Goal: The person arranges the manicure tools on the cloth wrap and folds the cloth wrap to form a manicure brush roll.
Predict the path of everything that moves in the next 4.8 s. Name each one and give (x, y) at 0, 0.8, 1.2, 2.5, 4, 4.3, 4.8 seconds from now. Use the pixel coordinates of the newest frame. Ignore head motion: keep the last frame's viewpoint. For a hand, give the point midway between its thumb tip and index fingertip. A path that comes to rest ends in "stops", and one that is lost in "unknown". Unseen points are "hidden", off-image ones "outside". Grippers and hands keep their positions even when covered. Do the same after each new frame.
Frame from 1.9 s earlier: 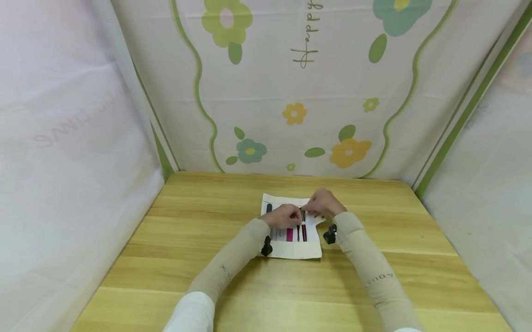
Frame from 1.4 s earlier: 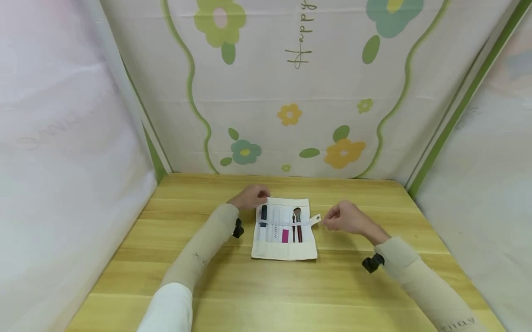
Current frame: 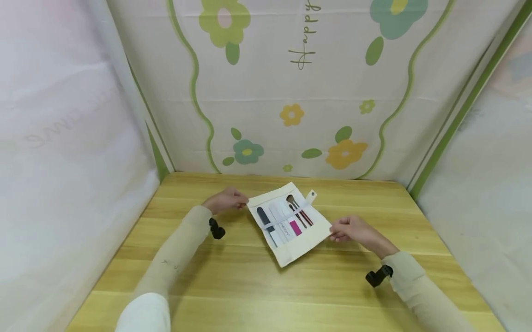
left hand: (245, 206) (250, 251) (251, 255) (259, 250) (269, 236) stops
right hand: (331, 232) (321, 201) (318, 203) (324, 250) (318, 229) (316, 240) (315, 236)

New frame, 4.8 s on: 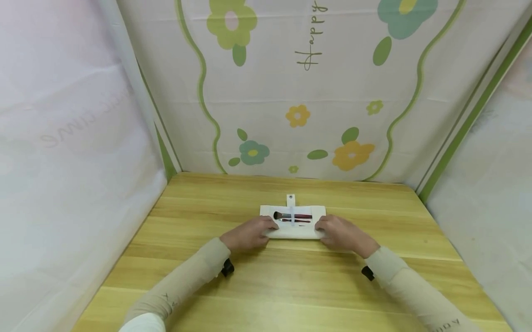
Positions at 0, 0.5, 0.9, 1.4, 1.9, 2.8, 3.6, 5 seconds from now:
left hand: (273, 236) (271, 231) (269, 221) (267, 215) (283, 216) stops
right hand: (320, 237) (320, 230) (321, 220) (321, 213) (320, 211) (291, 199) (294, 207) (293, 213)

